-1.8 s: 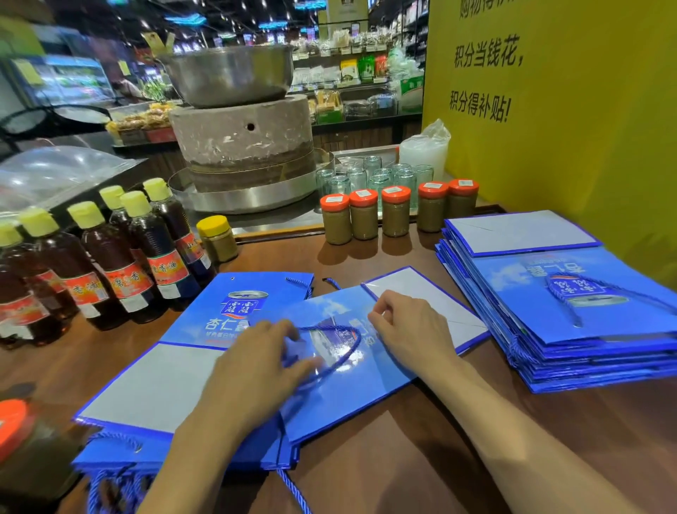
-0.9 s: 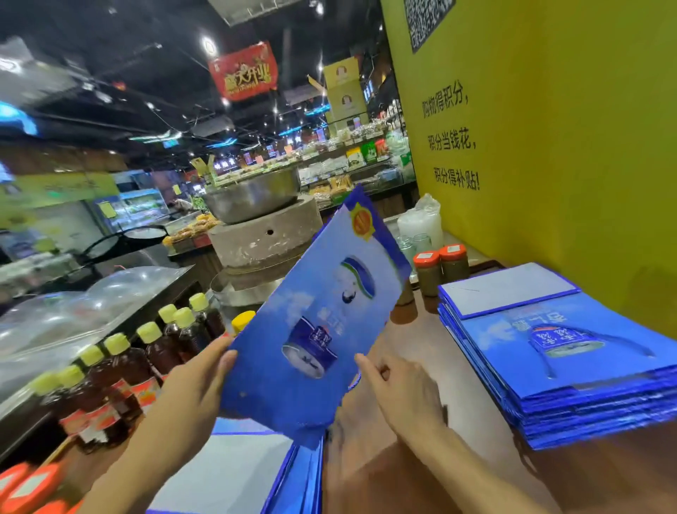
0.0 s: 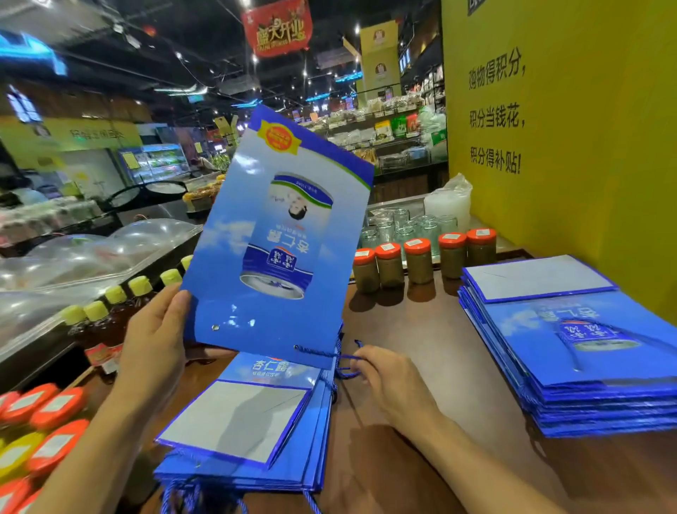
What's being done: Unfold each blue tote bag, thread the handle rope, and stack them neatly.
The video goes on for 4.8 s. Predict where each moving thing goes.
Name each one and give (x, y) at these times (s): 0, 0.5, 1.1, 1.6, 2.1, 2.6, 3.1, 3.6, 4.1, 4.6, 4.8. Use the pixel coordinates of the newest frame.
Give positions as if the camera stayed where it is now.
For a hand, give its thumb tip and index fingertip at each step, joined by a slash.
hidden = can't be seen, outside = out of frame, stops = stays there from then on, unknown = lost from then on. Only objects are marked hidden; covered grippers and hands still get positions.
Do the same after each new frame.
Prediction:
blue tote bag with rope handles: (284, 238) (260, 248) (355, 373) (359, 377) (360, 380) (365, 383) stops
left hand: (185, 292)/(209, 286) (174, 311)/(195, 303) (281, 367)/(301, 371) (286, 415)/(298, 373) (290, 407)/(298, 380) (294, 396)/(298, 378) (296, 401)/(285, 379) (296, 401)/(292, 377) (297, 399)/(293, 378) (294, 383)/(288, 378) (298, 376)/(282, 377)
right hand: (357, 360)/(351, 368) (386, 340)/(383, 359) (374, 324)/(368, 354) (346, 385)/(339, 383) (317, 390)/(309, 391) (316, 384)/(315, 392) (317, 385)/(317, 392) (320, 387)/(315, 390) (317, 388)/(313, 391) (304, 402)/(313, 389) (314, 394)/(315, 388)

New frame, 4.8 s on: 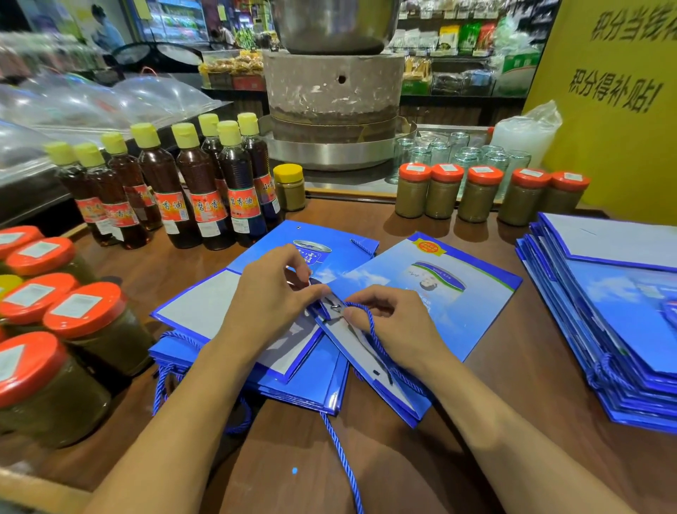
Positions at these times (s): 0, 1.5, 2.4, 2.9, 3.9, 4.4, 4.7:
blue tote bag with rope handles: (416, 314) (425, 319) (431, 322) (456, 343) (461, 347) (480, 380) (529, 285)
left hand: (328, 287)/(310, 284) (341, 298)/(308, 311) (383, 359)/(352, 291) (413, 361)/(388, 354) (446, 386)/(413, 343) (347, 386)/(372, 369) (364, 282)/(375, 291)
right hand: (344, 311)/(346, 305) (420, 273)/(414, 264) (420, 275)/(421, 280) (477, 369)/(503, 372) (488, 380)/(497, 354) (593, 439)/(561, 406) (570, 394)/(603, 392)

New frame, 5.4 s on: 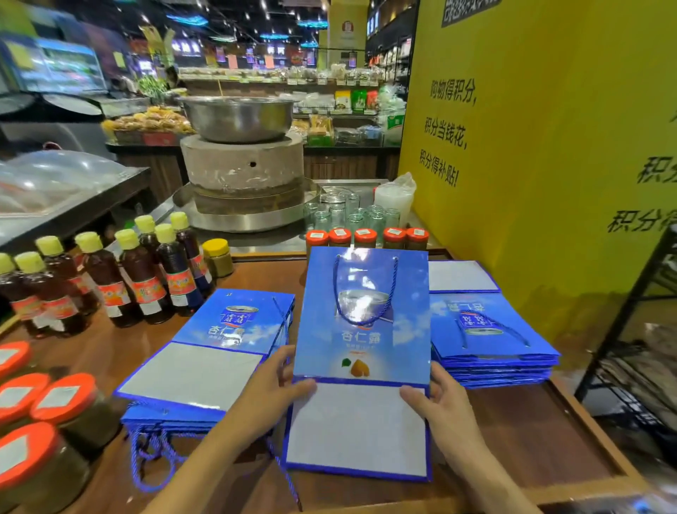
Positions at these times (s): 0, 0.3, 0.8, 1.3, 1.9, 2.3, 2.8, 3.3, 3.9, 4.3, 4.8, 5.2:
blue tote bag with rope handles: (362, 358) (395, 322) (463, 305) (451, 317) (455, 315) (475, 309) (469, 304) stops
blue tote bag with rope handles: (217, 344) (217, 344) (217, 344) (217, 344) (217, 344) (217, 344) (217, 344) (243, 350) (299, 364) (310, 394) (298, 348) (295, 391)
left hand: (312, 382)/(312, 354) (360, 345)/(353, 318) (447, 312)/(439, 304) (444, 318)/(433, 310) (434, 312)/(429, 311) (345, 293)/(341, 291) (182, 329)/(178, 328) (192, 352)/(184, 352) (231, 326)/(233, 328) (206, 368)/(218, 365) (192, 335)/(198, 322) (215, 410)/(211, 398)
right hand: (402, 391)/(406, 365) (441, 339)/(445, 321) (512, 304)/(523, 310) (506, 315)/(517, 312) (507, 304)/(516, 308) (404, 283)/(415, 281) (274, 318)/(290, 321) (278, 354)/(287, 350) (342, 344)/(337, 328) (335, 342)/(323, 336) (319, 287)/(312, 283) (266, 339)/(260, 312)

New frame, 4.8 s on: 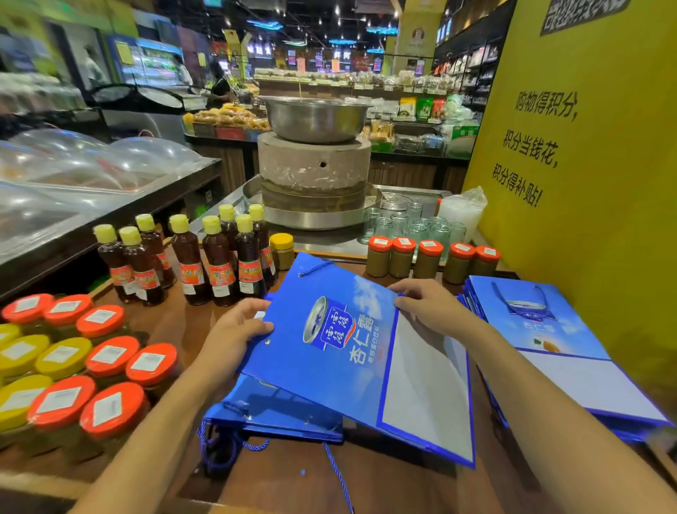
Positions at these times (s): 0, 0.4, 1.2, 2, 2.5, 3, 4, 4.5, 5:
blue tote bag with rope handles: (365, 355) (354, 398) (361, 371) (382, 366) stops
left hand: (271, 326)/(278, 314) (281, 403)/(279, 390) (298, 370)/(294, 365) (305, 360)/(294, 365) (303, 374)/(301, 364) (304, 373)/(303, 364) (309, 370)/(320, 354) (313, 373)/(310, 352) (313, 373)/(309, 383)
right hand: (391, 296)/(383, 290) (330, 340)/(326, 312) (358, 312)/(370, 340) (336, 350)/(337, 356) (329, 366)/(329, 363) (324, 372)/(324, 371) (327, 367)/(323, 337) (330, 366)/(316, 346) (329, 368)/(313, 343)

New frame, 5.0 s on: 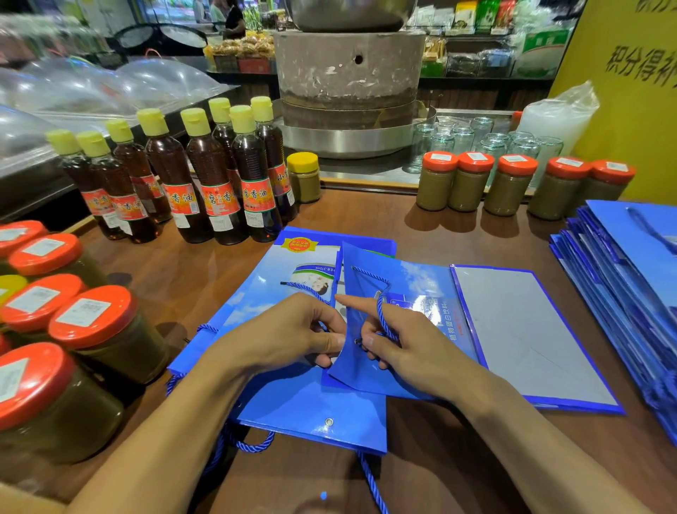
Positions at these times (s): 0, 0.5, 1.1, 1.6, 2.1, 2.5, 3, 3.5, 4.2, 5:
blue tote bag with rope handles: (457, 326) (457, 328) (464, 334) (463, 334) (454, 344) (443, 341) (441, 347) (433, 351) (484, 241) (404, 260)
left hand: (341, 337)/(336, 350) (327, 344)/(329, 346) (355, 330)/(328, 340) (345, 319)/(326, 328) (325, 306)/(323, 267) (326, 297)/(332, 274) (374, 339)/(362, 308) (406, 460)/(397, 342) (351, 307)/(350, 298) (314, 235)/(312, 212)
right hand: (366, 331)/(341, 292) (372, 333)/(356, 308) (417, 277)/(398, 288) (421, 281)/(411, 301) (417, 284)/(418, 323) (423, 284)/(419, 319) (445, 288)/(455, 306) (504, 297)/(522, 303) (495, 261)/(497, 257) (427, 354)/(374, 357)

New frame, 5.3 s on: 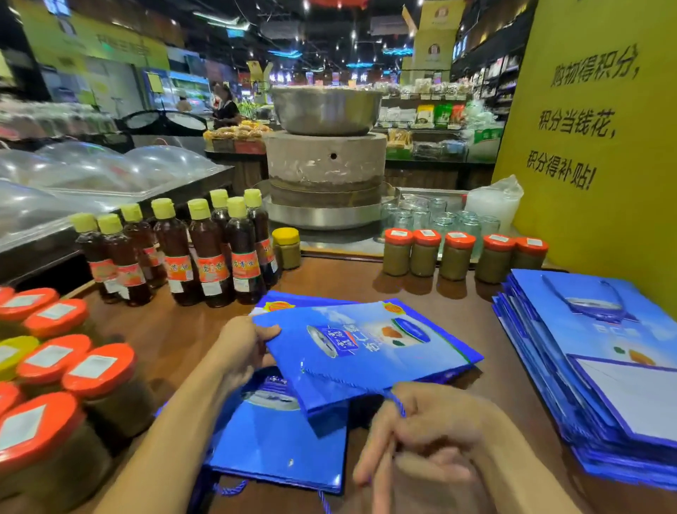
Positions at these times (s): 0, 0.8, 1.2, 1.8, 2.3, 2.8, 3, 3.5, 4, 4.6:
blue tote bag with rope handles: (365, 348) (398, 398) (406, 402) (409, 402) (411, 401) (414, 401) stops
left hand: (278, 333)/(288, 323) (296, 367)/(281, 349) (294, 362)/(284, 339) (291, 365)/(299, 352) (306, 355)/(306, 351) (306, 353)/(308, 347) (311, 348)/(310, 343) (303, 347)/(306, 348) (304, 348)/(306, 352) (305, 352)/(306, 357)
right hand: (378, 423)/(346, 457) (331, 318)/(326, 323) (328, 347)/(324, 352) (328, 352)/(321, 350) (331, 345)/(326, 344) (333, 342)/(328, 343) (330, 342)/(328, 343) (303, 358)/(325, 352) (316, 377)/(322, 354) (324, 375)/(322, 351)

